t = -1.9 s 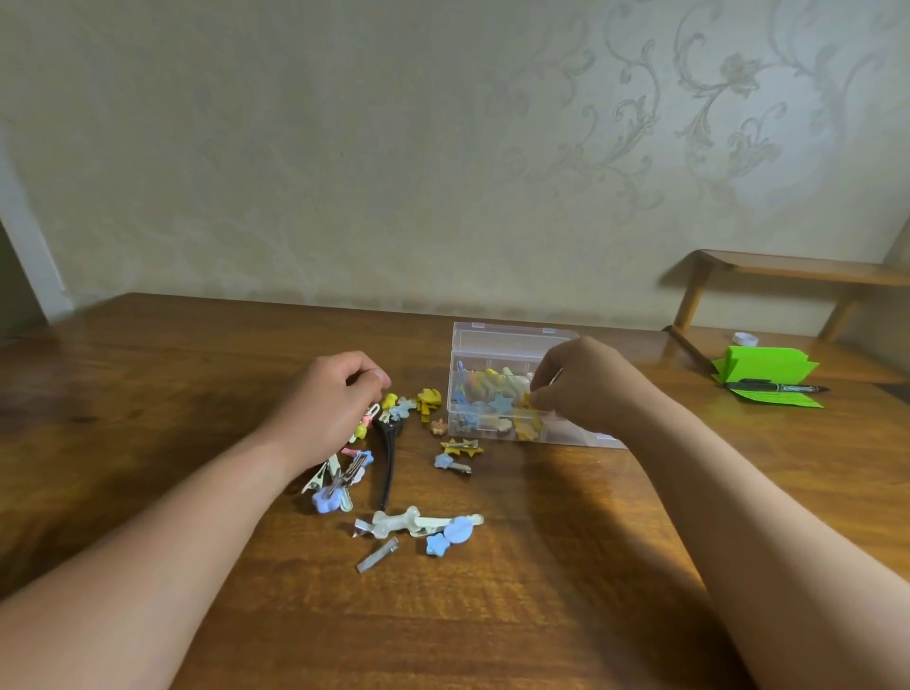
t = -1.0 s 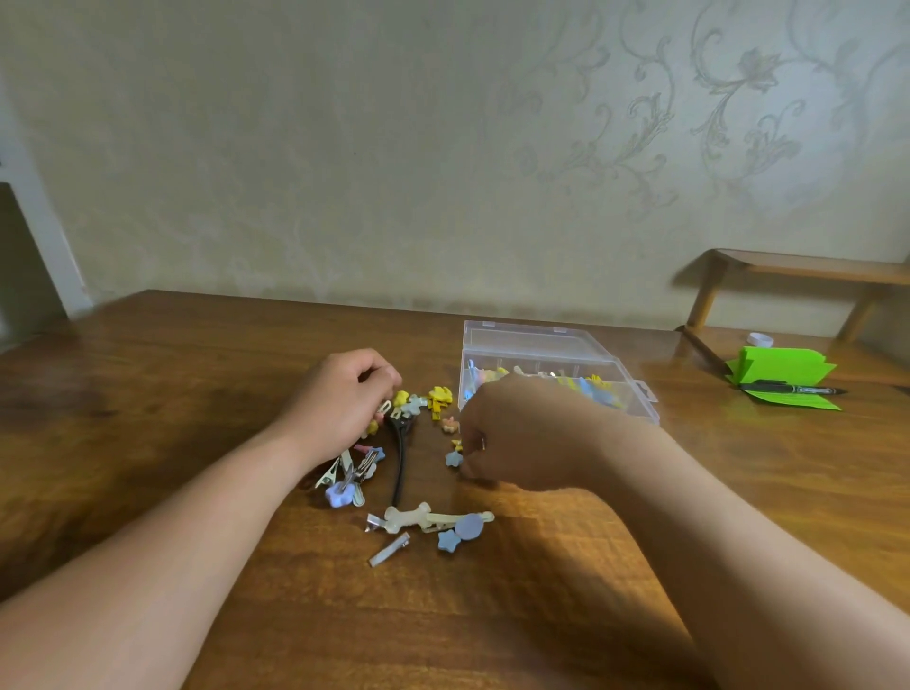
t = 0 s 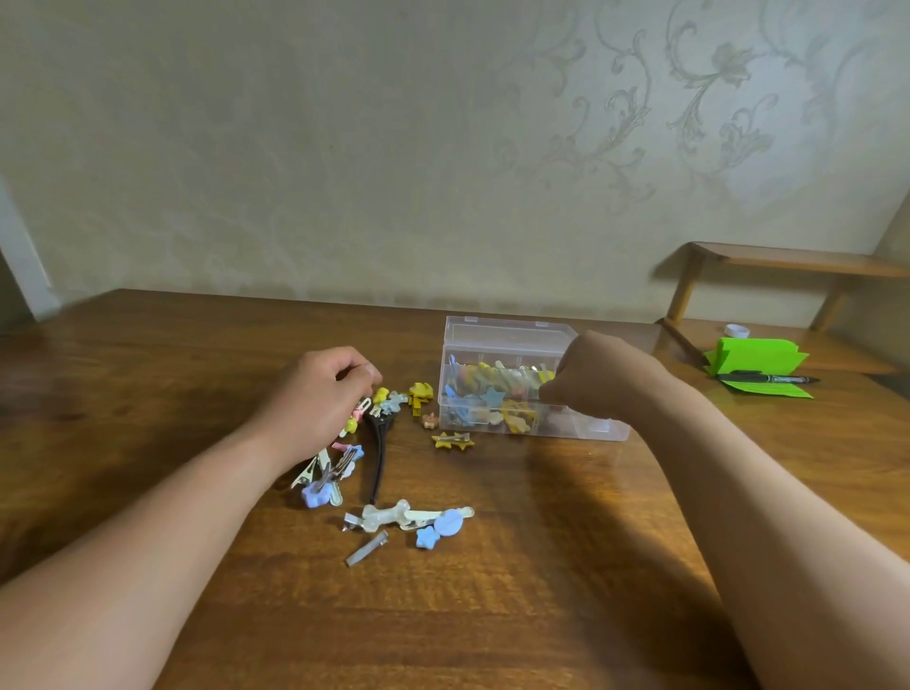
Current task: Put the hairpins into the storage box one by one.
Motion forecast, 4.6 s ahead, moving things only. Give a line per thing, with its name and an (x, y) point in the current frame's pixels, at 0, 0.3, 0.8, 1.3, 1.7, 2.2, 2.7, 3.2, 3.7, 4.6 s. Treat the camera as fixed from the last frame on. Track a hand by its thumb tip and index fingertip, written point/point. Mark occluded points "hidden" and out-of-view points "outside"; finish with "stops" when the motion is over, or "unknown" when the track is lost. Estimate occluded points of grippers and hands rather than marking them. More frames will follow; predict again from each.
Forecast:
yellow star hair clip: (454, 442) (454, 442) (454, 442) (444, 449) (452, 448) (493, 329) (517, 395) hidden hidden hidden
blue star-and-circle hair clip: (439, 529) (439, 529) (439, 529) (439, 529) (439, 529) (439, 529) (439, 529) (439, 529) (435, 530) (541, 351)
right hand: (544, 392)/(574, 402) (547, 381)/(567, 393) (451, 388)/(453, 397) (455, 436)/(460, 436) (463, 433)/(483, 444) (500, 327)/(497, 340) (523, 383)/(519, 385) (496, 354)/(491, 363) (436, 527)/(427, 499) (545, 362)/(545, 363)

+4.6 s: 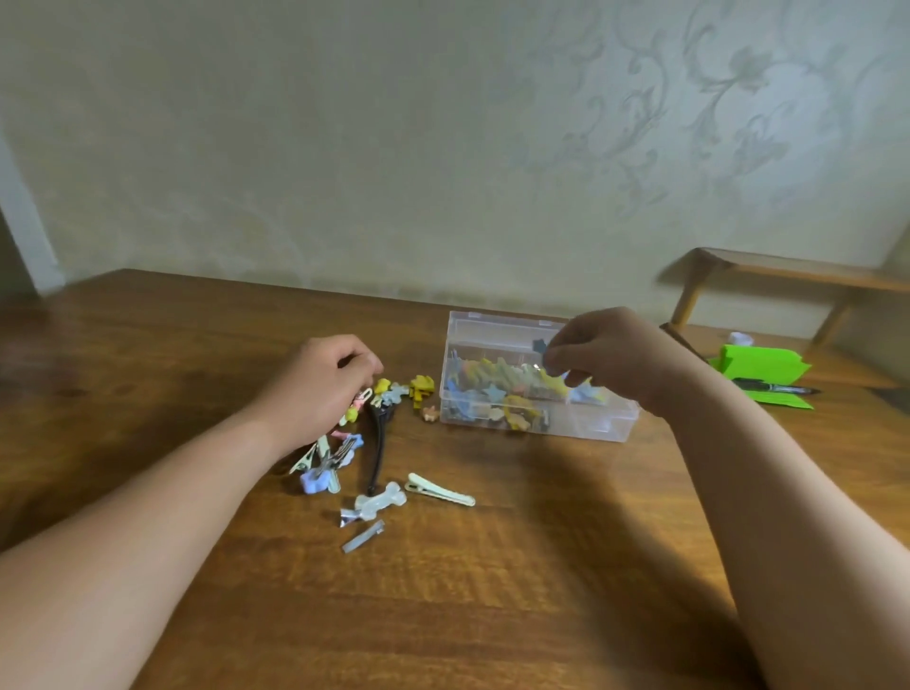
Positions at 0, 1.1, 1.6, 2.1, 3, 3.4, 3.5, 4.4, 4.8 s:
white bone-shaped hair clip: (378, 502) (378, 502) (367, 501) (484, 327) (557, 416) stops
right hand: (548, 360)/(548, 361) (449, 377)/(447, 384) (376, 501)/(376, 488) (490, 348)/(497, 342) (553, 393)/(570, 414) (499, 357)/(509, 372) (452, 386)/(452, 388) (566, 364)/(564, 371) (558, 371)/(555, 374)

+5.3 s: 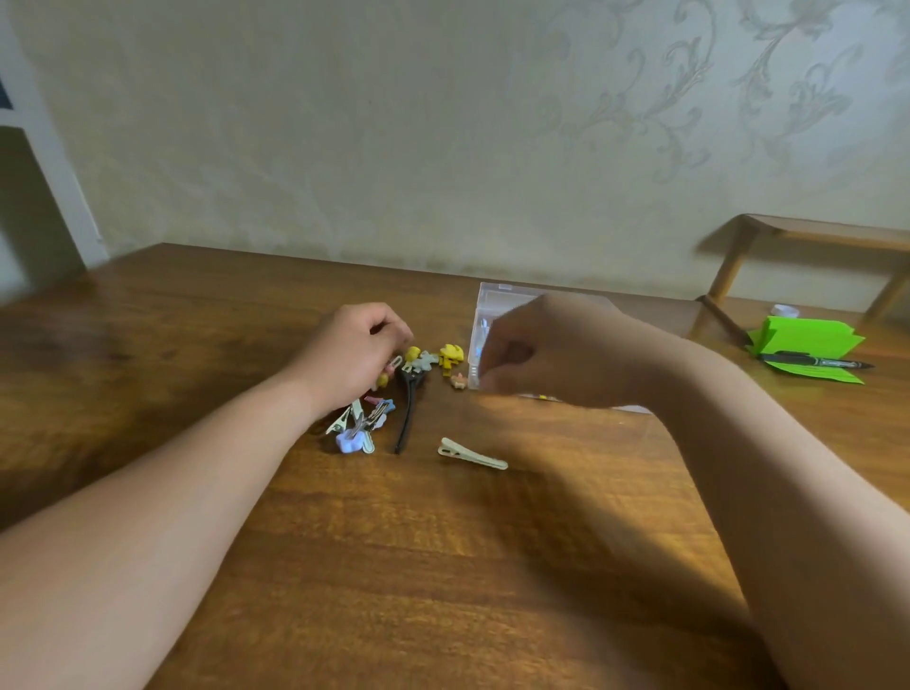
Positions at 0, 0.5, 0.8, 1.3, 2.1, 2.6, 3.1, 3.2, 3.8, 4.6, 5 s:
long cream alligator clip: (472, 455) (533, 359) (565, 309) hidden hidden hidden hidden hidden hidden hidden hidden
metal hair clip with blue ornament: (380, 413) (380, 413) (380, 413) (380, 413) (380, 413) (379, 414) (486, 398) (505, 395) (611, 379) hidden hidden
left hand: (402, 323)/(414, 343) (403, 324)/(414, 345) (401, 324)/(416, 342) (401, 325)/(417, 340) (402, 325)/(416, 341) (389, 321)/(404, 331) stops
right hand: (483, 378)/(485, 378) (464, 347)/(454, 344) (581, 297)/(577, 297) (589, 317)/(573, 313) (556, 324)/(550, 330) (386, 424)/(364, 407) (420, 336)/(423, 338) (492, 289)/(485, 285) (602, 362)/(609, 364) (366, 420)/(362, 401) (365, 430)/(363, 430)

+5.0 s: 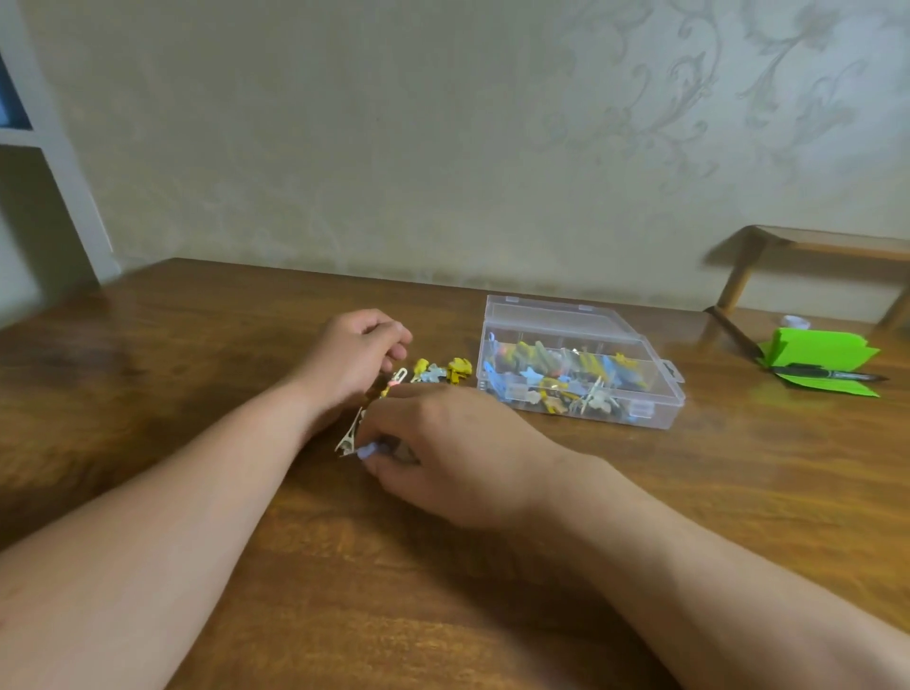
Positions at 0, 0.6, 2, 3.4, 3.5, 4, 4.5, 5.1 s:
lavender flower hair clip: (373, 450) (622, 312) hidden hidden hidden hidden hidden hidden
pale green alligator clip: (369, 439) (369, 439) (370, 438) (656, 400) (655, 401) hidden hidden hidden
pale green alligator clip: (348, 440) (348, 440) (348, 440) (348, 440) (348, 440) (348, 440) (345, 452) (659, 388)
left hand: (393, 331)/(409, 343) (393, 330)/(413, 343) (377, 317)/(396, 329) (383, 321)/(404, 332) (382, 321)/(402, 332) (379, 319)/(398, 329) (364, 309)/(384, 318) (366, 310)/(388, 317)
right hand: (374, 447)/(372, 447) (621, 318)/(615, 299) (372, 434)/(360, 415) (643, 374)/(637, 373) (643, 374)/(638, 372) (471, 357)/(449, 350) (368, 440)/(363, 437) (666, 377)/(657, 377)

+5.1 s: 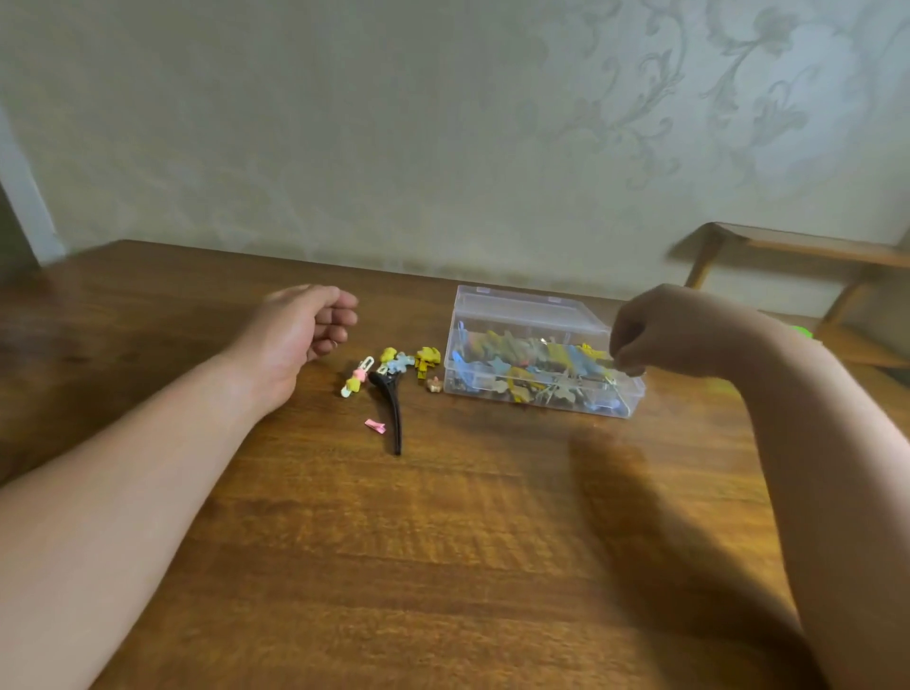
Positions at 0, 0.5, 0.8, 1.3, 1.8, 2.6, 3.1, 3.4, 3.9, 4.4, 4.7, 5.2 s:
pink and yellow decorated hair clip: (357, 377) (357, 377) (357, 377) (357, 379) (368, 306) hidden hidden (571, 376) stops
tiny pink hair clip: (375, 425) (375, 425) (375, 425) (375, 425) (375, 425) (375, 425) (375, 425) (375, 425) (375, 427) (374, 429) (375, 429) (521, 345)
left hand: (332, 297)/(355, 304) (331, 297)/(354, 306) (335, 298)/(358, 306) (339, 298)/(359, 308) (317, 291)/(335, 298) (321, 293)/(344, 298) stops
right hand: (628, 366)/(620, 366) (612, 371)/(612, 373) (515, 320)/(510, 329) (368, 374)/(339, 355) (380, 307)/(366, 302) (576, 349)/(573, 347) (573, 349)/(582, 360) (544, 318)/(548, 330) (374, 407)/(386, 411) (370, 406)/(388, 400) (370, 414)/(395, 408) (518, 344)/(523, 354)

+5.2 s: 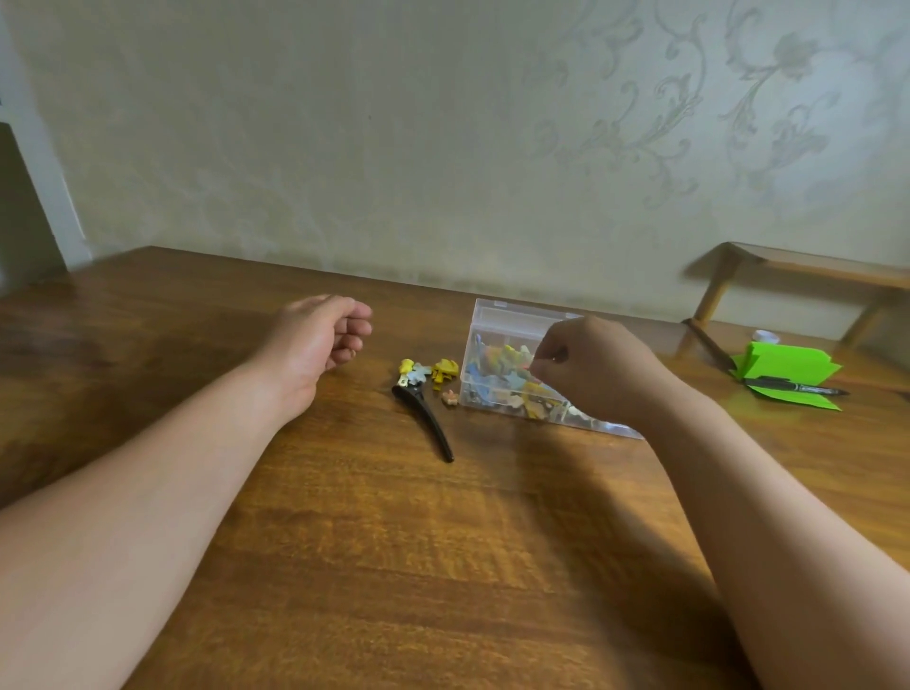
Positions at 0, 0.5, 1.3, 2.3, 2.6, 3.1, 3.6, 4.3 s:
pale blue star hair clip: (418, 374) (418, 374) (418, 374) (387, 379) (584, 316) hidden hidden hidden
white hair clip with yellow flower: (405, 370) (405, 370) (405, 370) (405, 370) (405, 370) (405, 370) (405, 370) (443, 295)
left hand: (346, 307)/(369, 315) (346, 306)/(369, 314) (354, 307)/(371, 312) (351, 309)/(369, 317) (355, 311)/(372, 319) (354, 312)/(373, 322) (357, 311)/(375, 320) (329, 300)/(344, 304)
right hand: (535, 360)/(540, 371) (500, 350)/(493, 367) (436, 353)/(417, 341) (394, 368)/(393, 367) (579, 319)/(578, 309) (582, 373)/(588, 371) (531, 328)/(529, 340) (471, 322)/(466, 323)

